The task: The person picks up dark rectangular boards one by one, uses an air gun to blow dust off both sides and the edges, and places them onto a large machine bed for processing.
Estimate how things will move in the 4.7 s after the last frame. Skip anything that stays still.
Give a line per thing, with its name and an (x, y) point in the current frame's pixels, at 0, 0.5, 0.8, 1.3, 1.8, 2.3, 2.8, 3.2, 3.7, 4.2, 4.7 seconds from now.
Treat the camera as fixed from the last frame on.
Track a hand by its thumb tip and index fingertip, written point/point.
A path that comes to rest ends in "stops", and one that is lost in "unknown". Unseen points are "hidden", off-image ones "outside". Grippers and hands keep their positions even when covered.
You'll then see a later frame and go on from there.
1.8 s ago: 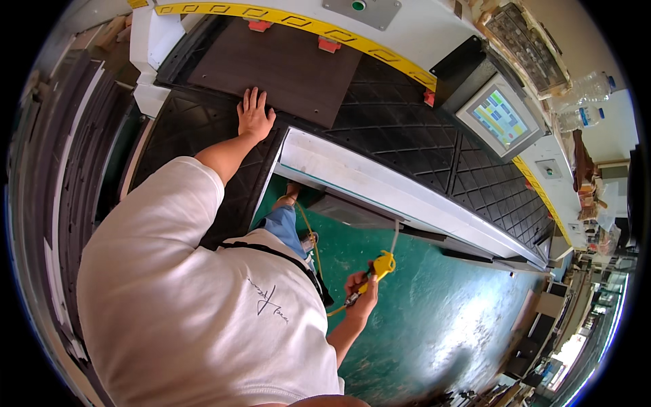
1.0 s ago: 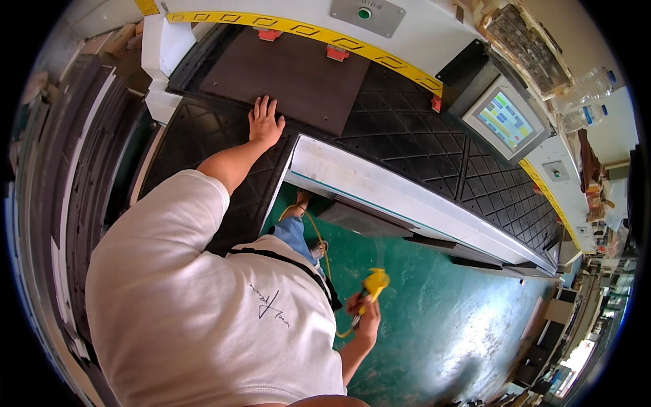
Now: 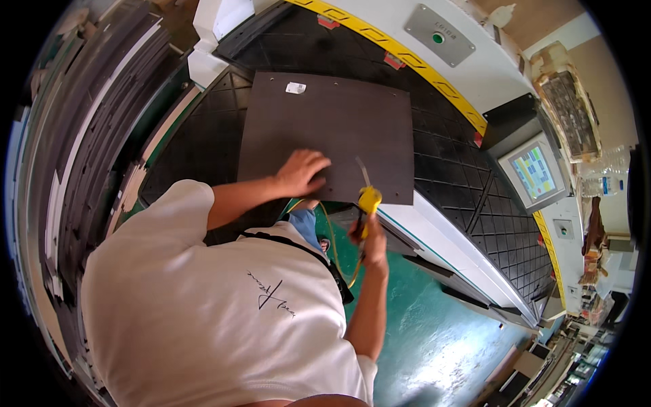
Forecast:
dark brown board with white label: (328, 137) (327, 153) (327, 152) (326, 152) (328, 153) (329, 136) (330, 115) (337, 88) (341, 77) (338, 74) (340, 80)
yellow air gun with hose: (368, 201) (296, 128) (373, 125) (332, 128) (372, 197) (393, 168) (350, 205) (381, 181) (410, 167) (433, 84) (367, 180)
left hand: (322, 180)/(326, 163) (266, 100)/(263, 83) (264, 100)/(262, 83) (265, 99)/(263, 82) (270, 101)/(272, 85) (255, 107)/(247, 93) (293, 177)/(291, 160) (315, 138)/(313, 104) (336, 118)/(327, 87) stops
right hand: (375, 213)/(357, 221) (296, 136)/(297, 150) (366, 128)/(363, 139) (330, 137)/(329, 151) (354, 221)/(352, 205) (368, 185)/(376, 170) (337, 214)/(341, 207) (363, 188)/(365, 185) (397, 193)/(394, 171) (400, 102)/(415, 83) (353, 210)/(349, 197)

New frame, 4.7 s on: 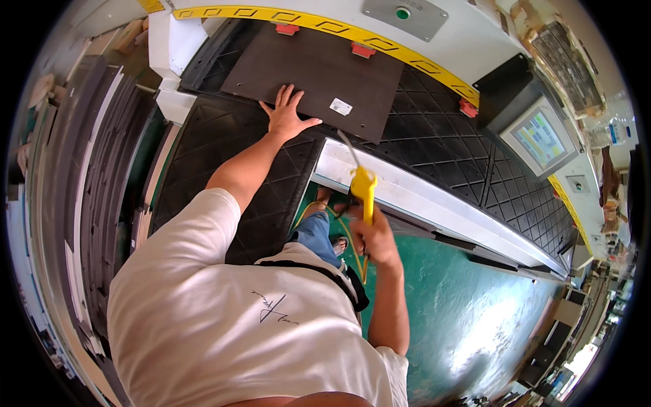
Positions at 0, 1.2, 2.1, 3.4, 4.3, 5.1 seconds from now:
dark brown board with white label: (313, 81) (331, 78) (334, 76) (331, 78) hidden (331, 76)
yellow air gun with hose: (363, 187) (465, 302) (386, 250) (385, 263) (381, 270) (382, 273)
left hand: (317, 122)/(300, 92) (317, 129)/(315, 109) (314, 118)/(310, 98) (313, 120)/(308, 101) unknown
right hand: (355, 222)/(349, 208) (457, 301)/(449, 300) (390, 264)/(367, 248) (391, 276)/(370, 270) (388, 282)/(365, 284) (391, 284)/(369, 286)

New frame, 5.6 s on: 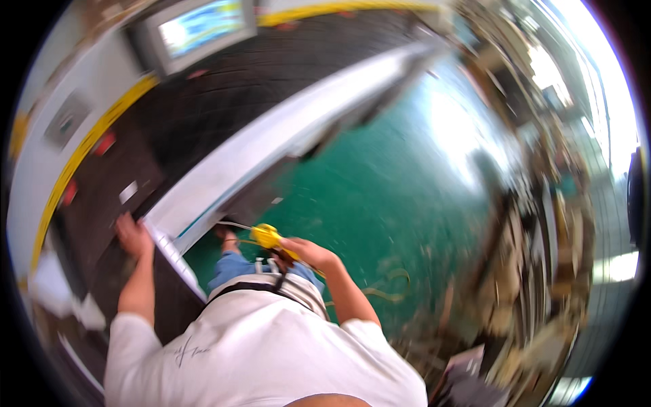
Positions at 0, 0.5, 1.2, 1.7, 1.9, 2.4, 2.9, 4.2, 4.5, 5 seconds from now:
dark brown board with white label: (110, 181) (105, 194) (107, 193) (107, 194) (107, 194) (107, 194) (106, 195) (163, 243) stops
yellow air gun with hose: (267, 236) (280, 233) (283, 225) (279, 220) (318, 199) (270, 233) (271, 226) (124, 258) (122, 268) (150, 189)
left hand: (138, 219)/(126, 211) (143, 218)/(127, 212) (136, 216)/(118, 214) (136, 215)/(118, 214) (136, 216)/(118, 214) (139, 214)/(119, 214) (144, 216)/(119, 215) (138, 293)/(128, 302) stops
right hand: (282, 238)/(279, 256) (291, 233)/(276, 244) (292, 228)/(282, 243) (290, 222)/(276, 228) (318, 207)/(303, 206) (281, 233)/(268, 241) (281, 229)/(263, 237) (126, 256)/(139, 260) (126, 264)/(136, 264) (155, 199)/(168, 205)

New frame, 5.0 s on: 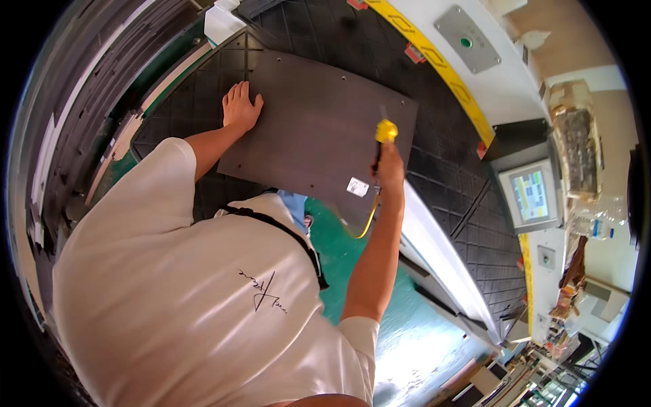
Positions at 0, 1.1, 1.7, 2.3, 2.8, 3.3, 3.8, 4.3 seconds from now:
dark brown board with white label: (317, 130) (315, 141) (339, 222) (327, 278) (337, 241) (352, 228) (356, 219) (356, 216)
yellow air gun with hose: (386, 132) (373, 225) (333, 295) (293, 329) (289, 312) (231, 318) (237, 330) (208, 322)
left hand: (257, 95)/(244, 81) (240, 74)/(235, 84) (252, 162)/(267, 137) (338, 274)/(339, 257) (339, 234)/(344, 220) (349, 216)/(355, 208) (353, 210)/(357, 205) (360, 195)/(359, 190)
right hand: (378, 140)/(369, 151) (360, 220)/(360, 219) (325, 284)/(323, 281) (287, 332)/(284, 323) (282, 313)/(281, 312) (228, 314)/(225, 315) (238, 327)/(231, 324) (208, 319)/(201, 316)

